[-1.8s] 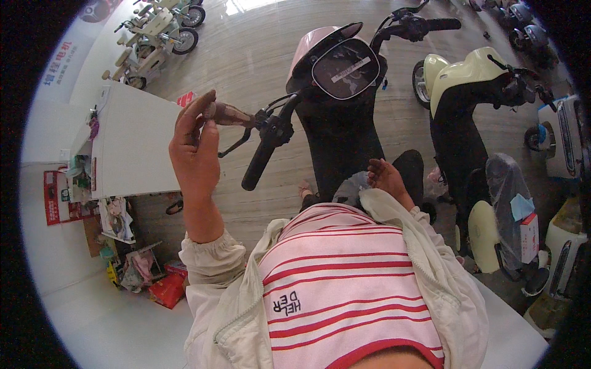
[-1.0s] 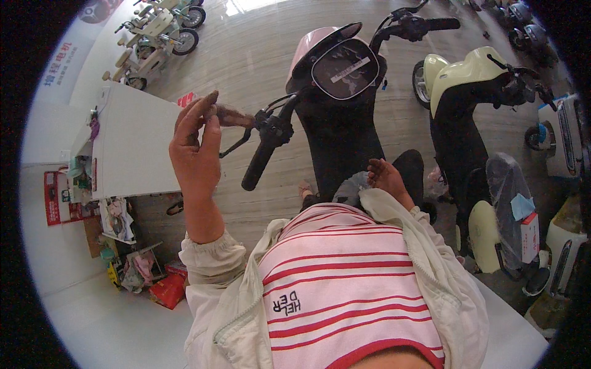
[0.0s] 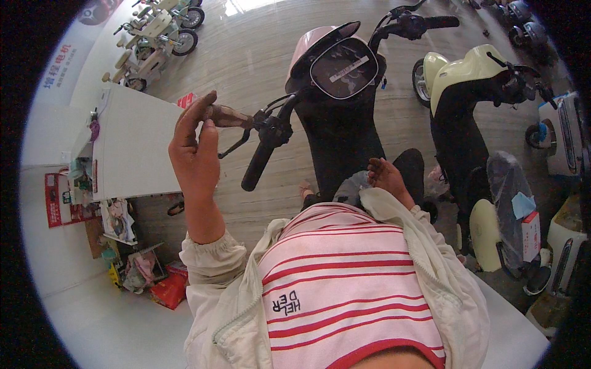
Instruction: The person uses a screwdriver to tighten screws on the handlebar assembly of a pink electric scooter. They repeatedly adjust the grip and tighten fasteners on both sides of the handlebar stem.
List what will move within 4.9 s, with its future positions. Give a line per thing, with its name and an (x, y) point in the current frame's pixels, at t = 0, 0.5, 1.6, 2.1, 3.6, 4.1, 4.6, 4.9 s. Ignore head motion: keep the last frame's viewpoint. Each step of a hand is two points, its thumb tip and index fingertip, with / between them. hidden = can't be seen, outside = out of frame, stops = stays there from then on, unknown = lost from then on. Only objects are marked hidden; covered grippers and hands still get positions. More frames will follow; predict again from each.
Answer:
screwdriver with a brown handle: (230, 117) (229, 117) (230, 119) (226, 119) (243, 107) (211, 73) (228, 76) (222, 83)
left hand: (215, 117)/(209, 96) (209, 114)/(202, 100) (209, 119)/(207, 102) (202, 118)/(195, 98) (247, 138)/(234, 126) (223, 102)/(223, 92) (202, 90)/(208, 83) (179, 93)/(189, 85)
right hand: (383, 158)/(374, 160) (383, 159)/(374, 161) (382, 159)/(374, 161) (382, 158)/(373, 160) (330, 115)/(320, 101) (222, 60)/(194, 55) (230, 64)/(224, 53) (217, 73)/(222, 58)

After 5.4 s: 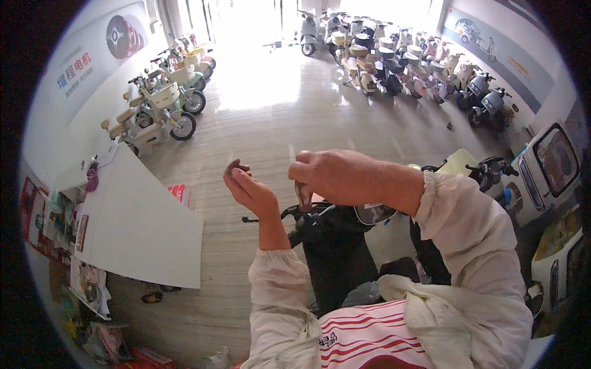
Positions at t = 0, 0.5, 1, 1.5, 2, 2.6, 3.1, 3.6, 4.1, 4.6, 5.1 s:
screwdriver with a brown handle: (304, 195) (309, 176) (311, 179) (309, 176) (311, 176) (312, 178) (314, 178) (310, 175) (314, 174) (312, 182) (312, 183)
left hand: (235, 171)/(240, 161) (235, 150)/(252, 140) (235, 150)/(254, 141) (238, 150)/(259, 141) (245, 154)/(262, 144) (243, 150)/(258, 142) stops
right hand: (309, 192)/(304, 179) (315, 172)/(302, 155) (317, 169)/(308, 157) (308, 168)/(320, 150) (316, 172)/(312, 159) (324, 180)/(310, 163) (323, 178)/(316, 161) (320, 178)/(312, 160) (317, 174)/(309, 155) (304, 174)/(325, 161) (303, 173)/(325, 161)

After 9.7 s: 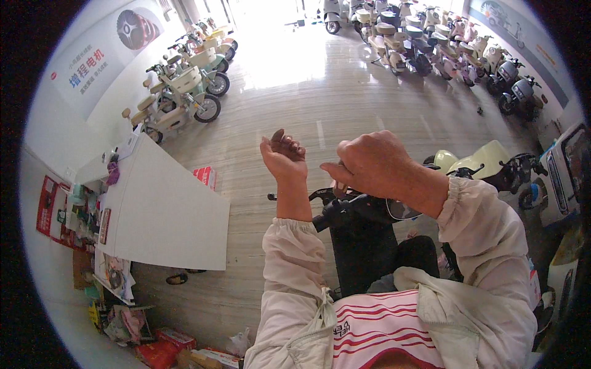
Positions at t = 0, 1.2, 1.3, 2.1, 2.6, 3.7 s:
screwdriver with a brown handle: (340, 186) (335, 182) (333, 173) (334, 177) (335, 173) (301, 169)
left hand: (262, 139)/(281, 131) (264, 137)/(282, 132) (262, 138)/(281, 132) (265, 137)/(283, 131) (265, 137)/(284, 132) (276, 192)/(288, 190)
right hand: (327, 169)/(359, 165) (326, 173)/(344, 160) (330, 180)/(331, 157) (340, 178)/(334, 166) (343, 181)/(322, 144) (427, 296)/(433, 288)

